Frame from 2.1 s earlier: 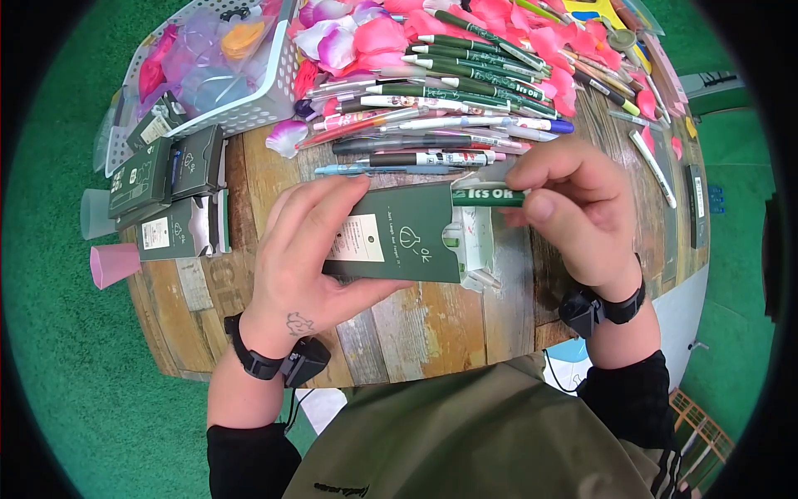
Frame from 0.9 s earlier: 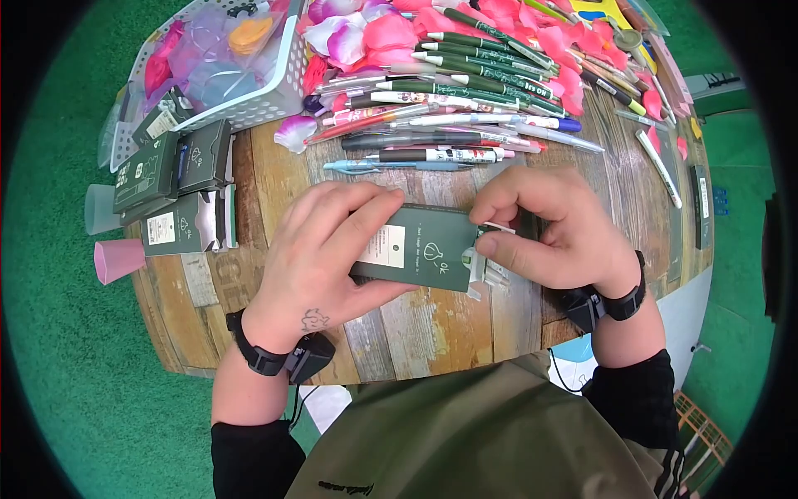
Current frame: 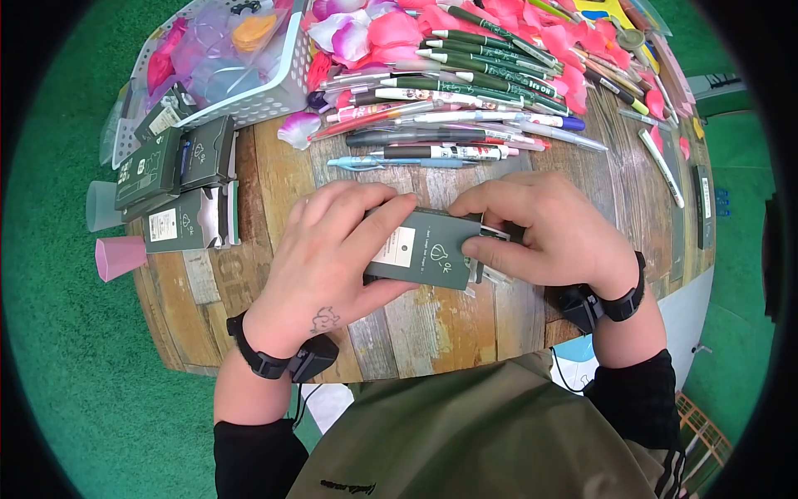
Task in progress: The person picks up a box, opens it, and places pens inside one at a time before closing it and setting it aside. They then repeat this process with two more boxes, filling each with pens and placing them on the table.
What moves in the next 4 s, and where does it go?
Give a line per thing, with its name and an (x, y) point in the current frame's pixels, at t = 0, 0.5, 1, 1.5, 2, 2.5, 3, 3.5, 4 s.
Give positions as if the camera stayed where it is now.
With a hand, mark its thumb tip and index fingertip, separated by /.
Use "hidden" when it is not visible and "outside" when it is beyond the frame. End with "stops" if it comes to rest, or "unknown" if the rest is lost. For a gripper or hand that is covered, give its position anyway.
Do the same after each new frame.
dark green pen box: (418, 247) (419, 246) (418, 246) (418, 245) (418, 245) (418, 245) (406, 227) (410, 252) (398, 250)
green It's OK pen: hidden hidden hidden hidden hidden hidden (481, 187) (506, 223) (510, 215)
left hand: (399, 280)/(406, 203) (397, 282)/(407, 203) (398, 282)/(408, 203) (399, 282)/(407, 202) (398, 283)/(407, 202) (399, 277)/(404, 199) (403, 265)/(385, 175) (418, 291)/(397, 192) (416, 294)/(395, 189)

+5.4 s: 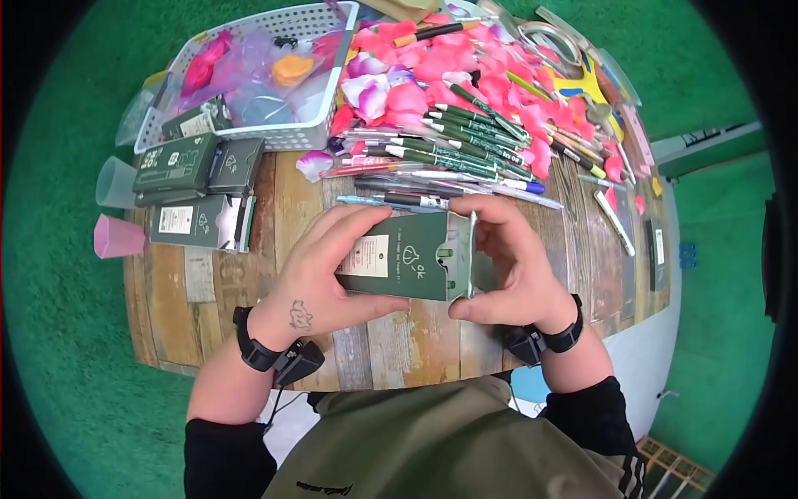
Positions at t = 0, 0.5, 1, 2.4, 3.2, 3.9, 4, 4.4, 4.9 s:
dark green pen box: (395, 256) (418, 256) (430, 250) (660, 255) stops
dark green pen box: (176, 163) (176, 163) (176, 163) (176, 163) (180, 165) (450, 320) (441, 297) (418, 271) (424, 274)
left hand: (394, 304)/(389, 212) (396, 291)/(380, 211) (392, 284)/(373, 208) (331, 290)/(344, 273) (156, 200)/(172, 138) (438, 386)/(460, 320) (429, 328)/(454, 308) (399, 265)/(429, 288) (413, 271)/(428, 295)
right hand: (446, 320)/(448, 201) (447, 282)/(440, 201) (415, 288)/(443, 182) (640, 282)/(650, 270) (629, 283)/(627, 277) (530, 358)/(515, 301) (520, 303)/(492, 263) (510, 250)/(486, 191) (499, 250)/(488, 246)

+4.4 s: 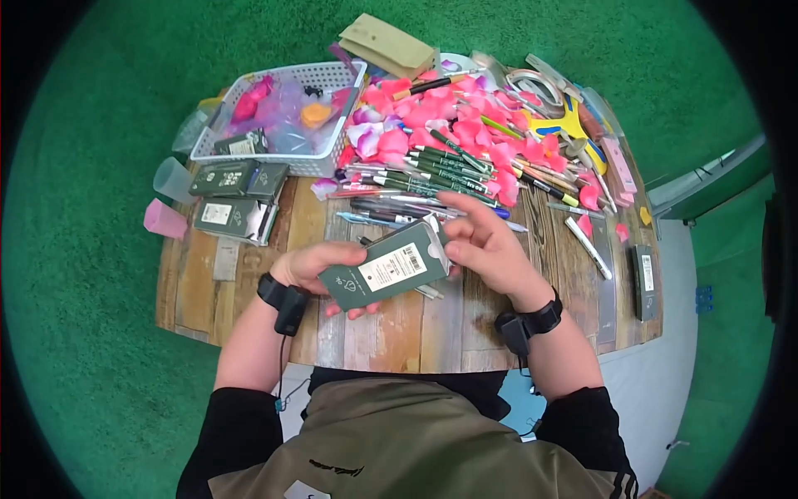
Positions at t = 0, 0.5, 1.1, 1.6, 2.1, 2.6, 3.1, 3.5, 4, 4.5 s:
dark green pen box: (384, 267) (388, 270) (384, 277) (391, 278) (393, 277) (392, 266) (386, 284) (391, 280) (390, 267) (392, 285)
left hand: (361, 251)/(392, 281) (372, 258)/(391, 287) (368, 261)/(389, 288) (377, 262)/(389, 295) (371, 260)/(387, 299) (365, 260)/(386, 294) (362, 272)/(383, 314) (364, 263)/(389, 311) (363, 249)/(388, 299) (366, 263)/(386, 314)
right hand: (446, 247)/(434, 205) (444, 252)/(434, 247) (432, 267)/(421, 242) (439, 264)/(427, 233) (440, 269)/(421, 231) (443, 264)/(432, 219) (447, 310)/(414, 233) (450, 302)/(420, 225) (447, 258)/(434, 235) (451, 296)/(420, 237)

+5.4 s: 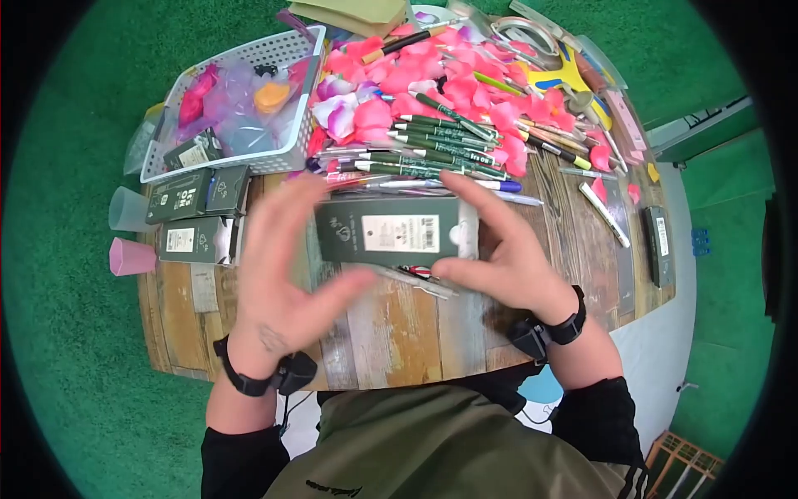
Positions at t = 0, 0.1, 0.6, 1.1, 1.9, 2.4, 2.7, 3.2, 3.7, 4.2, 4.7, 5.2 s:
dark green pen box: (390, 231) (377, 259) (337, 248) (321, 248) (347, 272) (318, 251) (322, 249) (318, 242) (334, 256) (357, 274) (344, 266) (338, 258)
green pen with white tip: (409, 170) (409, 170) (409, 170) (426, 178) (401, 282) (359, 253) (363, 269) hidden hidden hidden hidden hidden
black pen with red and white pattern: (415, 271) (415, 271) (415, 271) (415, 271) (415, 271) (415, 271) (411, 257) (461, 192) (399, 265) (400, 292) (389, 280) (384, 269)
green pen with white tip: (461, 163) (461, 163) (461, 163) (461, 163) (461, 163) (461, 163) (461, 163) (461, 163) (461, 163) (461, 163) (463, 168) (449, 220)
left hand: (372, 274)/(321, 171) (387, 303)/(371, 201) (357, 271)/(347, 205) (331, 270)/(319, 210) (352, 292)/(349, 233) (343, 278)/(304, 201) (341, 274)/(312, 203) (324, 265)/(320, 204) (344, 278)/(338, 215) (359, 294)/(364, 235) (354, 288)/(351, 224) (349, 281)/(341, 215)
right hand: (437, 277)/(439, 176) (421, 297)/(415, 197) (441, 207)/(439, 174) (468, 207)/(460, 187) (424, 285)/(411, 274) (436, 274)/(430, 258) (434, 265)/(426, 249) (486, 206)/(485, 187) (430, 263)/(416, 248) (417, 280)/(420, 272) (484, 186)/(487, 166) (478, 233)/(471, 206)

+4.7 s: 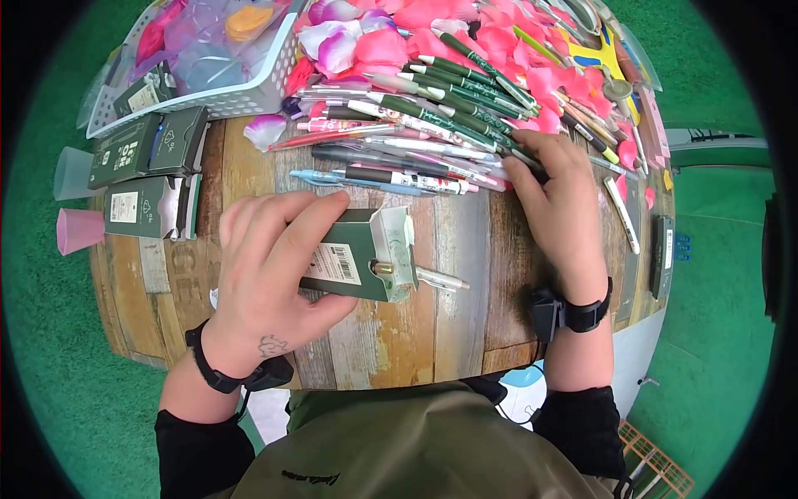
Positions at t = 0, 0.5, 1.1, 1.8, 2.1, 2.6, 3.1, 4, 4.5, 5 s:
dark green pen box: (328, 256) (320, 243) (328, 245) (344, 266) (340, 261) (339, 259) (337, 254) (341, 257) (342, 260) (348, 270)
black pen with red and white pattern: (382, 267) (374, 252) (380, 258) (397, 282) (392, 276) (391, 272) (392, 270) (392, 268) (395, 271) (399, 283)
green pen with white tip: (489, 135) (479, 207) (427, 244) (408, 270) (396, 264) (394, 261) hidden hidden hidden hidden
green pen with white tip: (474, 105) (474, 105) (474, 105) (474, 105) (474, 105) (493, 126) (413, 266) (427, 250) (420, 248) (415, 256)
left hand: (338, 282)/(342, 198) (331, 271)/(329, 184) (334, 275)/(337, 194) (349, 291)/(363, 213) (347, 289)/(358, 211) (346, 287)/(355, 209) (348, 282)/(350, 202) (345, 288)/(360, 210) (347, 289)/(358, 211) (349, 296)/(366, 223)
right hand: (515, 162)/(521, 139) (525, 236)/(517, 196) (463, 265)/(464, 238) (430, 276)/(433, 269) (512, 168)/(514, 159) (522, 159)/(529, 141) (466, 280)/(445, 249) (452, 268)/(458, 248) (464, 263)/(459, 234) (439, 270)/(443, 254)

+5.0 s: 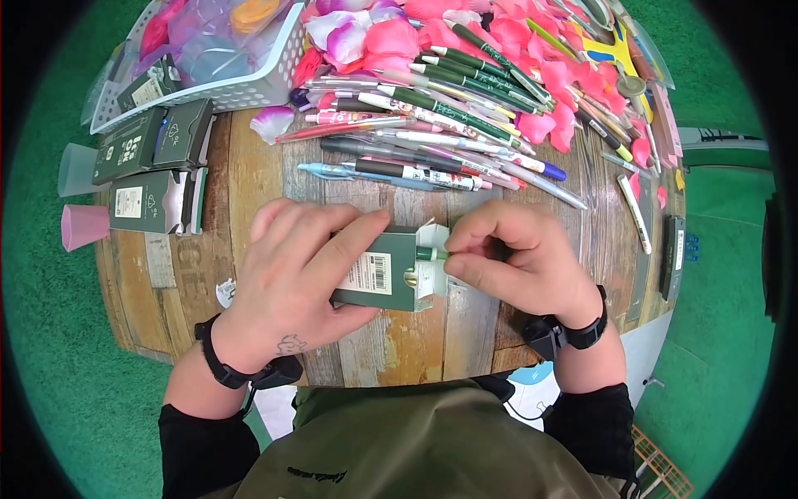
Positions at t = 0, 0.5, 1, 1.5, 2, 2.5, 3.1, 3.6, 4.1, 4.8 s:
left hand: (359, 293)/(377, 218) (360, 298)/(384, 222) (360, 297)/(383, 221) (357, 296)/(380, 219) (359, 296)/(380, 219) (361, 296)/(382, 220) (363, 296)/(382, 221) (363, 297)/(383, 220) (365, 295)/(387, 219) (377, 302)/(376, 211)
right hand: (452, 267)/(456, 252) (451, 264)/(451, 253) (449, 261)/(440, 213) (449, 273)/(435, 242) (448, 278)/(436, 245) (448, 279)/(435, 244) (447, 280)/(435, 247) (447, 284)/(432, 251) (449, 285)/(431, 249) (451, 274)/(429, 216)

